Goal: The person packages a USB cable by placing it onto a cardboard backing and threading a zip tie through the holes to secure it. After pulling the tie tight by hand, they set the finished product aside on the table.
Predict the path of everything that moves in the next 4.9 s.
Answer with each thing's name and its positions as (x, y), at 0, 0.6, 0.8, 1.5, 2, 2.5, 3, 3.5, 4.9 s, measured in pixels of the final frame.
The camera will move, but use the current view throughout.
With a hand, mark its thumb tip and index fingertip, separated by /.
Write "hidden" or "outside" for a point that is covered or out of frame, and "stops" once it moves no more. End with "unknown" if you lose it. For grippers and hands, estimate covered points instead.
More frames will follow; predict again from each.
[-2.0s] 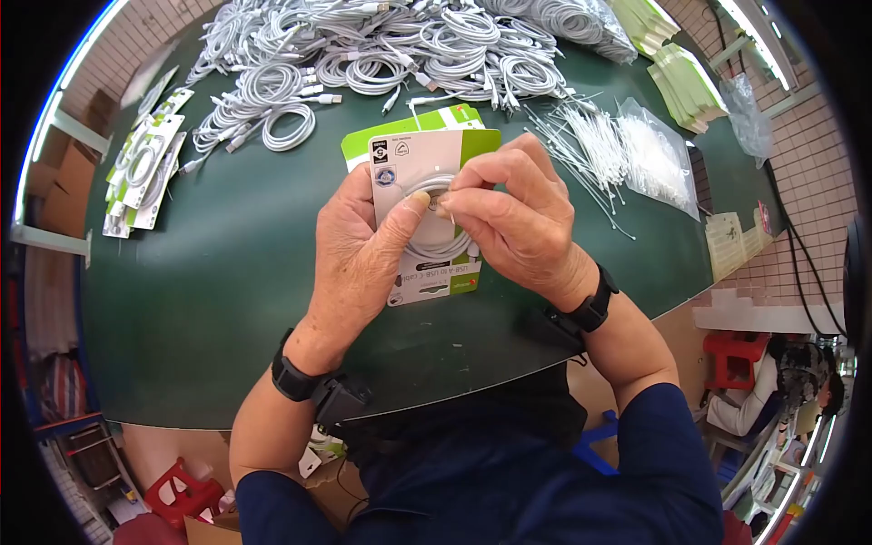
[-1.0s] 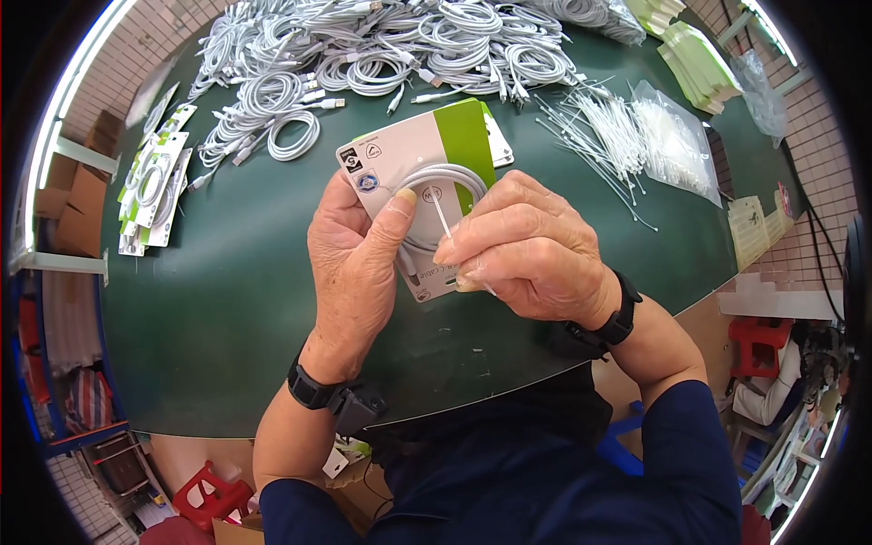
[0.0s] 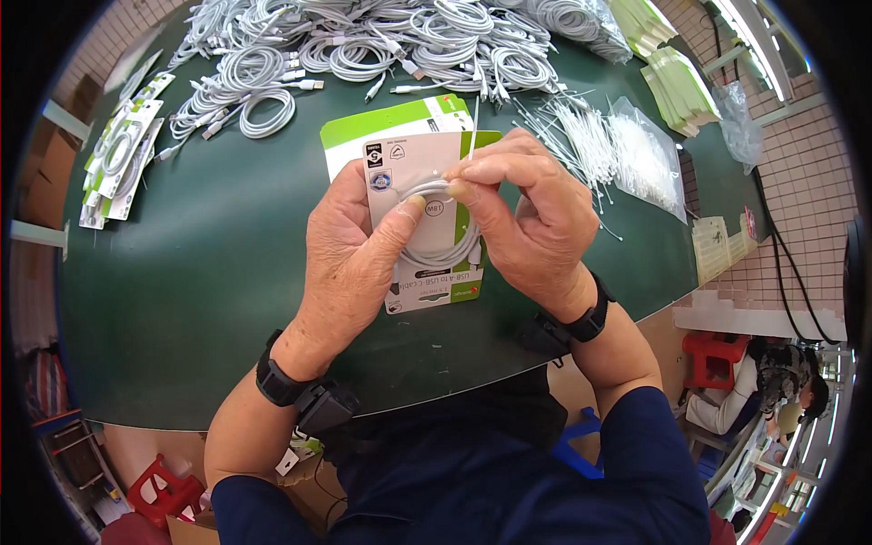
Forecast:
green and white backing card: (432, 222) (432, 226) (430, 224) (430, 222) (435, 225) (431, 227) (416, 230) (422, 238) (411, 243)
coiled white USB cable: (437, 223) (437, 224) (435, 223) (435, 222) (438, 225) (434, 238) (419, 235) (429, 238) (413, 258)
white zip tie: (471, 144) (440, 181) (434, 181) (432, 179) (440, 176) (442, 199) (446, 185) hidden (447, 152)
left hand: (419, 200)/(415, 163) (415, 198)/(411, 162) (414, 199)/(408, 162) (412, 196)/(407, 162) (421, 204)/(411, 165) (437, 210)/(427, 175) (441, 197)/(433, 165) (439, 206)/(429, 176) (426, 224)/(409, 170)
right hand: (460, 183)/(470, 172) (457, 202)/(450, 192) (455, 214)/(446, 209) (454, 208)/(444, 202) (460, 182)/(461, 175) (465, 200)/(457, 200) (460, 186)/(456, 183) (472, 203)/(465, 167) (460, 131)/(468, 134)

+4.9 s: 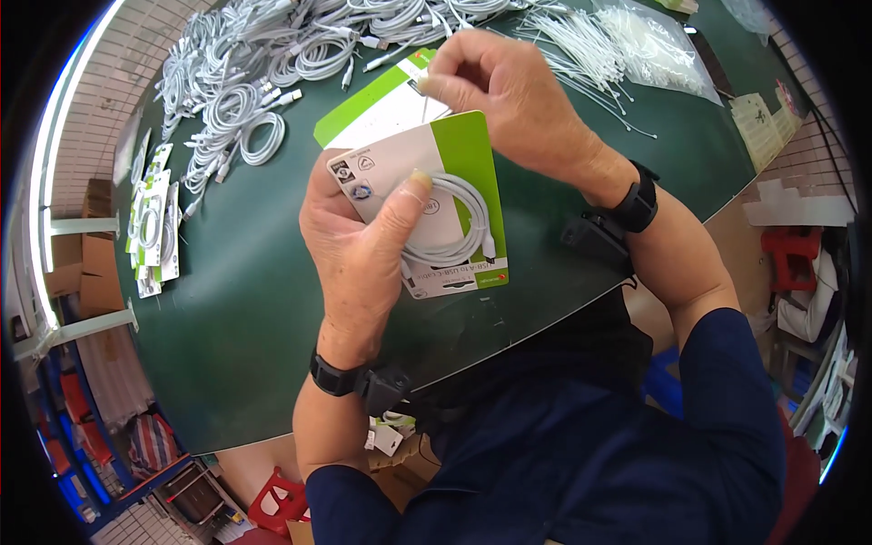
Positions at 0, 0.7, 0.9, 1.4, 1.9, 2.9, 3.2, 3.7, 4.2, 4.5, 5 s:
green and white backing card: (436, 207) (424, 151) (417, 143) (407, 146) (439, 123) (180, 266) stops
coiled white USB cable: (444, 221) (421, 143) (413, 139) (407, 142) (442, 104) (176, 275) stops
white zip tie: (424, 112) (394, 105) (390, 105) hidden hidden hidden hidden hidden hidden hidden hidden
coiled white USB cable: (262, 138) (262, 138) (262, 138) (262, 138) (262, 138) (262, 138) (266, 133) (258, 145) (282, 154) (299, 138) (406, 205)
left hand: (420, 189)/(388, 145) (392, 152)/(327, 125) (437, 191)/(428, 154) (432, 188)/(416, 167) (427, 170)/(389, 147) (306, 158)/(303, 146) (275, 135)/(261, 120) (260, 150)/(261, 154) (216, 150)/(259, 143) (259, 149)/(284, 139) (420, 209)/(379, 235)
right hand: (425, 87)/(440, 86) (414, 119)/(407, 113) (416, 122)/(413, 110) (417, 126)/(423, 115) (454, 81)/(439, 71) (468, 23)/(448, 32) (483, 22)/(463, 28) (456, 47)/(439, 58) (423, 113)/(415, 126) (424, 107)/(422, 139) (430, 132)/(413, 170)

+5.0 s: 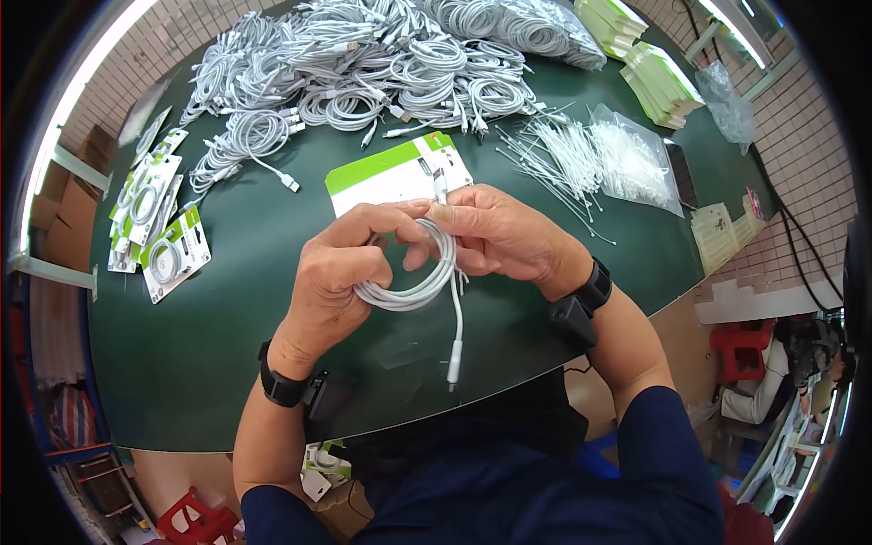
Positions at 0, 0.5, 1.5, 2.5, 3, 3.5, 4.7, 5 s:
coiled white USB cable: (405, 264) (435, 137) (394, 258) (417, 207) (404, 216) (403, 208) (418, 211) (425, 190)
left hand: (411, 271)/(373, 284) (376, 219)/(365, 183) (394, 246)/(393, 215) (380, 210)/(350, 149) (431, 265)/(436, 213) (412, 246)/(414, 226) (393, 255)/(408, 243) (397, 242)/(410, 233)
right hand: (436, 207)/(410, 236) (475, 143)/(437, 139) (401, 249)/(411, 265) (428, 213)/(439, 244) (425, 199)/(407, 191) (435, 214)/(419, 148) (439, 253)/(435, 221) (437, 237)/(433, 207)

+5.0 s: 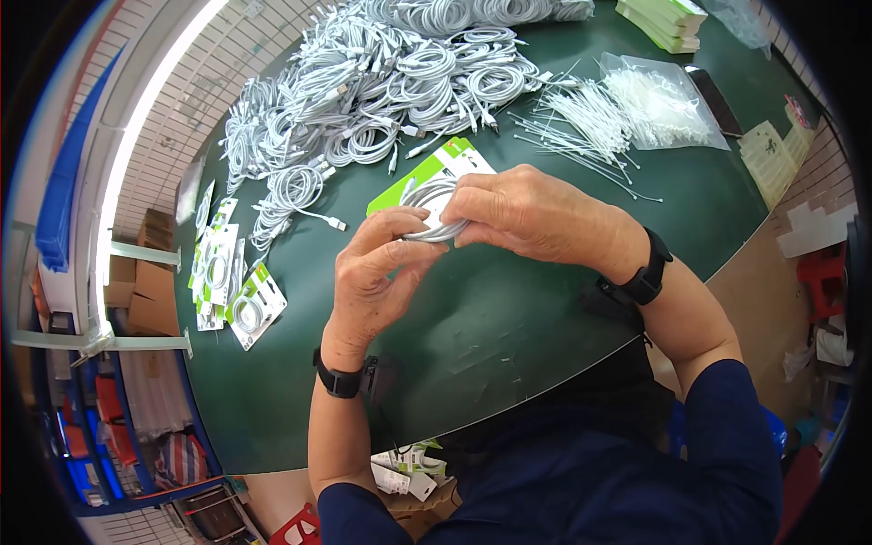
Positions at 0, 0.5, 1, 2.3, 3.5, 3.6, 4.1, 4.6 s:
coiled white USB cable: (433, 211) (433, 196) (454, 138) (416, 215) (413, 206) (411, 211) (429, 208) (423, 208)
green and white backing card: (428, 178) (428, 178) (441, 192) (446, 257) (436, 295) (431, 296) (437, 264) (429, 226)
left hand: (435, 257)/(440, 248) (430, 241)/(432, 230) (435, 231)/(407, 183) (419, 279)/(426, 267) (483, 303)/(482, 286) (470, 297)/(476, 282) (436, 284)/(448, 267) (438, 253)/(449, 229)
right hand: (466, 245)/(451, 220) (465, 221)/(439, 200) (474, 160)/(464, 134) (459, 222)/(439, 213) (447, 227)/(426, 222) (447, 232)/(425, 227) (467, 225)/(450, 215) (459, 228)/(437, 216)

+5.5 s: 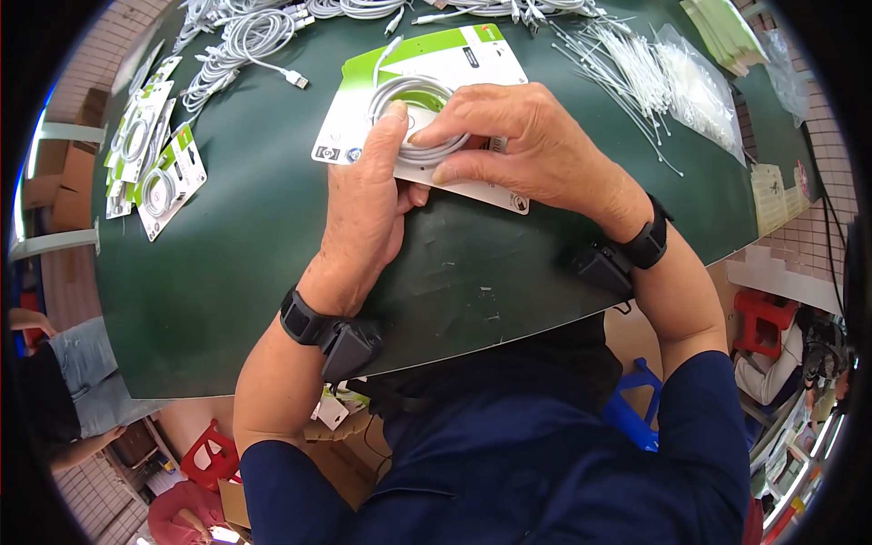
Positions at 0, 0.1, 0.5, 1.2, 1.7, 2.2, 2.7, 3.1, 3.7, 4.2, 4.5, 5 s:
coiled white USB cable: (418, 120) (420, 120) (422, 126) (411, 134) (369, 122) (361, 108) (365, 113) (388, 162) (347, 141) (343, 127) (387, 131) (437, 143)
green and white backing card: (425, 144) (424, 147) (422, 152) (419, 152) (401, 129) (390, 113) (390, 115) (401, 144) (362, 121) (360, 116) (394, 121) (430, 125)
white zip tie: hidden hidden hidden hidden hidden hidden hidden hidden hidden (542, 54) (536, 61) (578, 67)
left hand: (398, 104)/(416, 107) (399, 104)/(413, 108) (402, 105)/(418, 115) (403, 126)/(404, 110) (367, 119)/(359, 102) (359, 106)/(345, 97) (356, 112)/(338, 98) (373, 155)/(352, 125) (338, 131)/(316, 108) (327, 121)/(306, 98) (369, 138)/(364, 128) (422, 146)/(415, 122)
right hand: (446, 172)/(422, 141) (447, 173)/(423, 142) (445, 167)/(427, 142) (441, 178)/(424, 151) (520, 85)/(519, 56) (599, 78)/(603, 68) (607, 40)/(606, 34) (585, 19)/(585, 16) (577, 33)/(585, 27) (566, 72)/(575, 71) (567, 78)/(577, 77) (597, 46)/(595, 44)

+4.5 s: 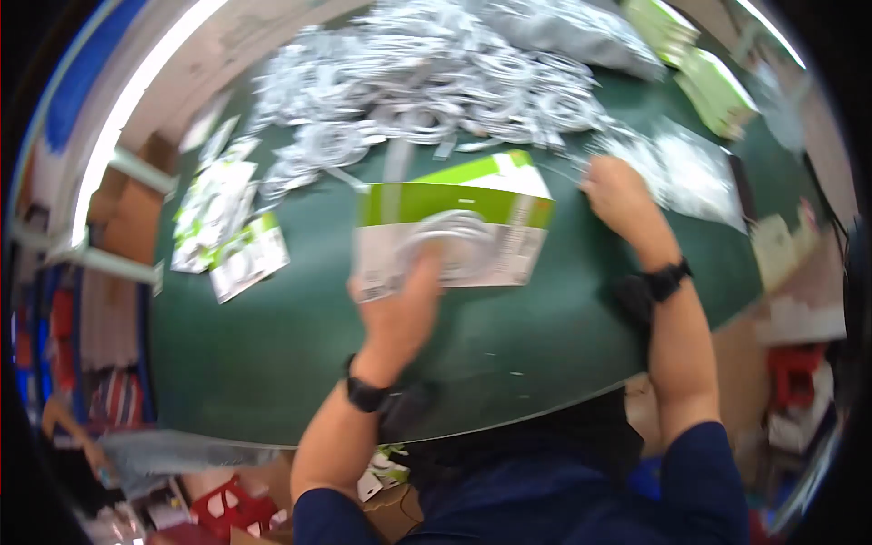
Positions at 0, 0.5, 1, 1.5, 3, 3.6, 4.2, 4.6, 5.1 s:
coiled white USB cable: (447, 247) (485, 258) (506, 317) (538, 330) (501, 291) (575, 407) (606, 426) stops
green and white backing card: (452, 238) (480, 244) (499, 300) (510, 313) (518, 263) (514, 331) (524, 361) stops
white zip tie: (561, 173) (594, 176) (564, 164) (555, 177) (532, 146) (582, 185) (553, 269) (543, 273) (534, 289)
left hand: (434, 251)/(429, 242) (474, 261)/(469, 241) (485, 299)/(491, 274) (492, 316)/(502, 287) (446, 288)/(461, 280) (476, 334)/(501, 303) (489, 359)/(522, 326) stops
right hand: (587, 185)/(595, 183) (608, 154)/(607, 152) (565, 164)/(556, 145) (552, 185)/(542, 169) (541, 164)/(543, 159) (585, 180)/(590, 168) (548, 281)/(552, 263) (542, 276)/(546, 263) (528, 295)/(534, 284)

